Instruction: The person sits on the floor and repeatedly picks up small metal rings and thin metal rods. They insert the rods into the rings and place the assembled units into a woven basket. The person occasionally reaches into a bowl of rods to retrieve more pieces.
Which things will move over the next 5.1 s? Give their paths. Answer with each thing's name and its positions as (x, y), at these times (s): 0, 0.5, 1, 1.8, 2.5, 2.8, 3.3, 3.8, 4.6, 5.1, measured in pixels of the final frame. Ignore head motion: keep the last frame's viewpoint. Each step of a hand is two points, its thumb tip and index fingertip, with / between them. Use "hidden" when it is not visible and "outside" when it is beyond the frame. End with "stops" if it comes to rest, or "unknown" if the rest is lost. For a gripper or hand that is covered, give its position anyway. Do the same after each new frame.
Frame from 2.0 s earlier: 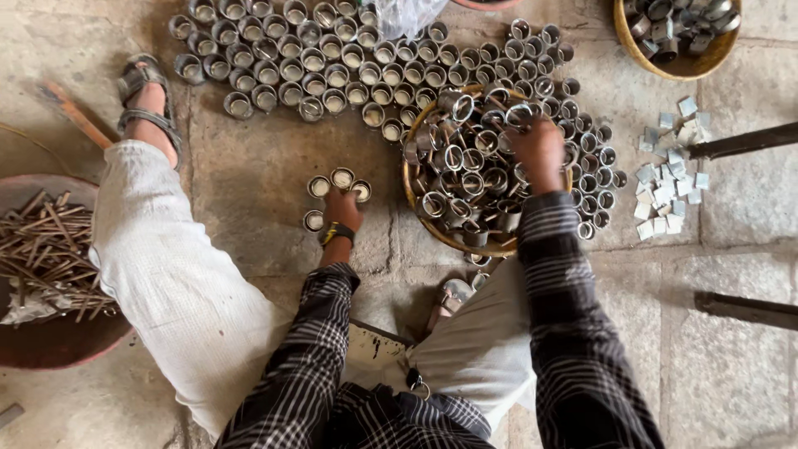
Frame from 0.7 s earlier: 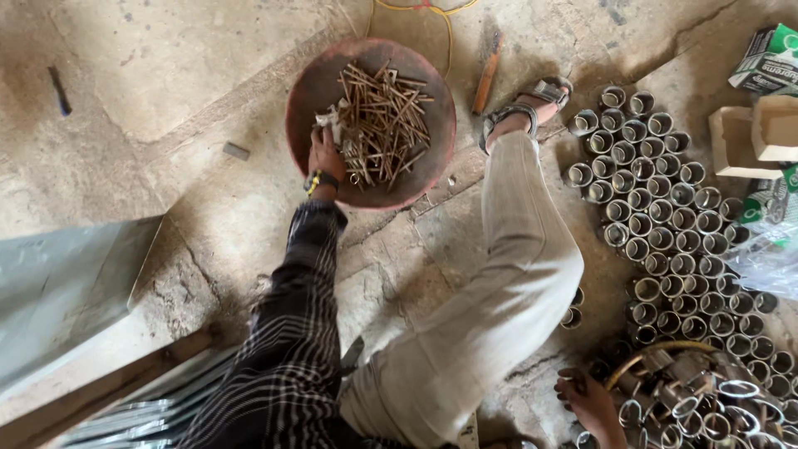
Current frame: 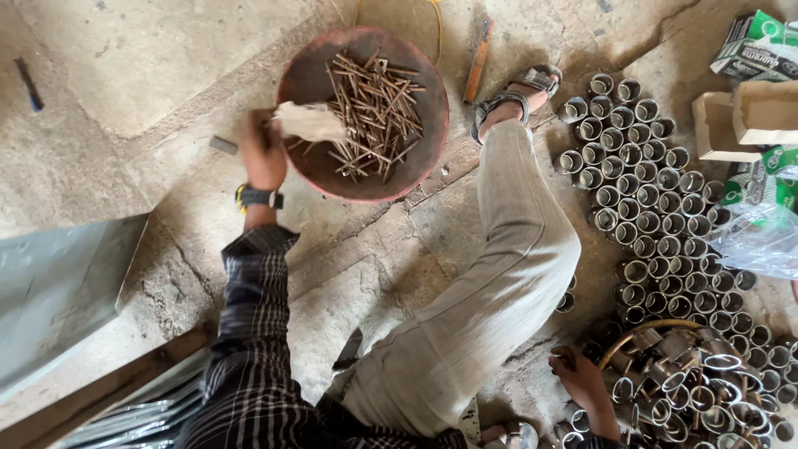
crumpled white rag: (309, 121) hidden hidden (275, 284) stops
bunch of thin rusty rods: hidden hidden hidden (360, 108) (363, 110) (367, 120) (367, 120) (355, 116) (353, 58) (456, 229)
left hand: (276, 125)/(274, 120) (247, 232)/(234, 229) (352, 95)/(327, 96) (396, 114)/(339, 100) (389, 127)/(351, 116) (387, 136)/(361, 129) (395, 146)/(353, 122) (375, 129)/(346, 117) (369, 35)/(372, 41) unknown
right hand: (550, 357)/(553, 351) (563, 364)/(567, 357) (553, 361)/(557, 351) (550, 360)/(553, 349) (547, 357)/(552, 346) (547, 358)/(551, 346) (547, 361)/(553, 350) (561, 366)/(565, 352) (593, 383)/(600, 363) (674, 387)/(628, 353)

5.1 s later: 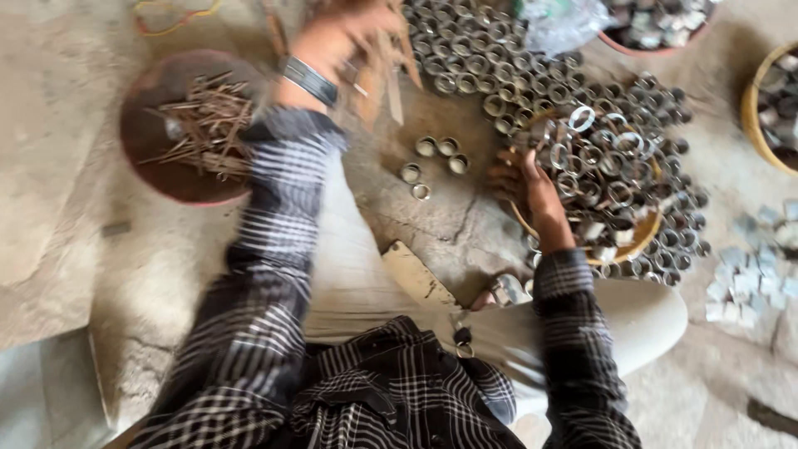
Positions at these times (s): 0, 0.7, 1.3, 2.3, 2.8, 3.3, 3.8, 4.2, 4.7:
bunch of thin rusty rods: (314, 164) (470, 221) (452, 220) stops
short steel sleeve ring: (410, 173) (410, 173) (417, 164) (472, 115) (481, 114) (486, 111) (508, 130) (524, 142) (540, 153)
thin rusty metal rod: hidden hidden hidden (506, 149) (510, 149) (511, 152) (521, 162) (511, 133) (522, 145)
right hand: (530, 152)/(498, 158) (501, 191)/(480, 194) (484, 211)/(483, 205) (514, 179)/(513, 174) (526, 186)/(526, 178) (527, 186)/(530, 176) (531, 180)/(532, 171) (527, 167)/(532, 163) (549, 160)/(548, 157)

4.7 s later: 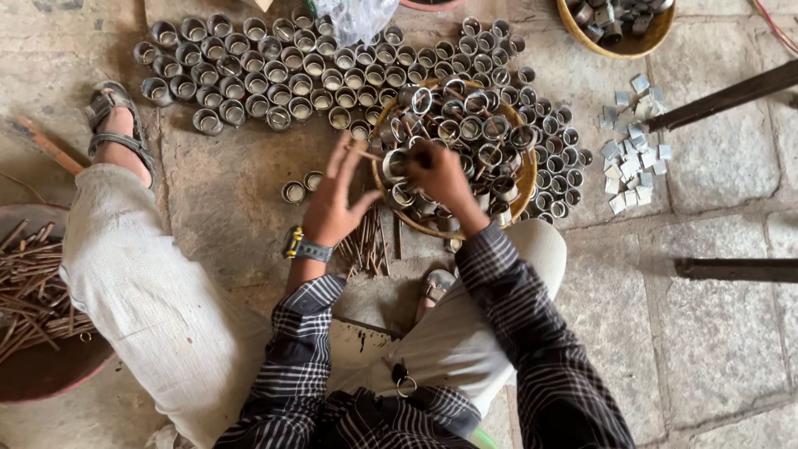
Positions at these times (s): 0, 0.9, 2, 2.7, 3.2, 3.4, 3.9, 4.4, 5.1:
short steel sleeve ring: (397, 165) (441, 107) hidden hidden hidden hidden hidden hidden hidden
short steel sleeve ring: (293, 192) (292, 191) (299, 180) (307, 162) (326, 168) (354, 179) (350, 180) (349, 182) (356, 180)
thin rusty metal rod: hidden hidden hidden (352, 200) (353, 205) (360, 203) (363, 204) (358, 203) (352, 176)
left hand: (377, 193)/(361, 144) (322, 196)/(308, 181) (306, 187)/(296, 187) (317, 174)/(307, 169) (336, 188)/(330, 178) (351, 200)/(352, 191) (356, 202)/(354, 192) (355, 205)/(351, 193) (360, 201)/(356, 189)
right hand: (411, 163)/(409, 158) (465, 86)/(451, 79) (363, 223)/(356, 218) (371, 220)/(362, 203) (369, 226)/(363, 208) (371, 221)/(367, 205) (376, 217)/(372, 205) (376, 216)/(370, 204) (378, 207)/(378, 195)

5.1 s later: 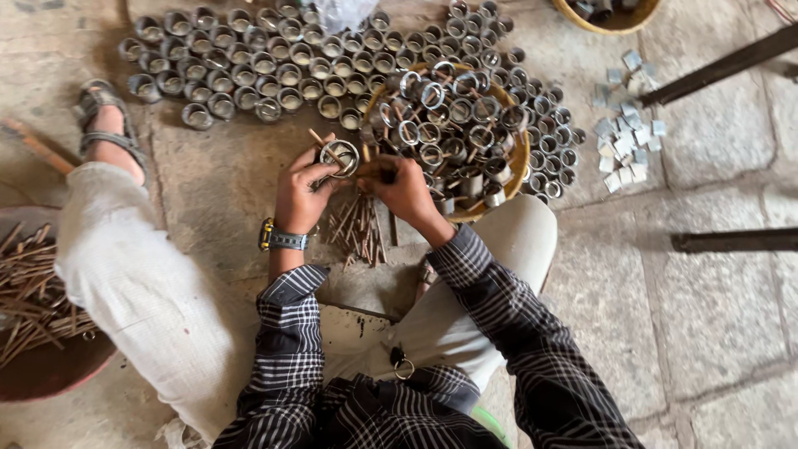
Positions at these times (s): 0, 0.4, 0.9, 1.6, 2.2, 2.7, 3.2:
short steel sleeve ring: (338, 157) (397, 153) hidden hidden hidden hidden hidden
short steel sleeve ring: hidden (305, 171) (305, 171) (305, 171) (289, 177) (294, 162) (309, 150)
thin rusty metal rod: (334, 153) (383, 145) hidden hidden hidden hidden hidden
left hand: (343, 179)/(338, 167) (390, 176)/(389, 148) (325, 155)/(287, 126) (309, 195)/(300, 164) (299, 176)/(287, 178) (278, 161)/(288, 155) (318, 172)/(311, 163)
right hand: (361, 184)/(361, 172) (412, 160)/(408, 148) (454, 162)/(451, 154) (377, 246)/(371, 243) (350, 227)/(337, 219) (336, 199)/(334, 193) (360, 195)/(352, 180)

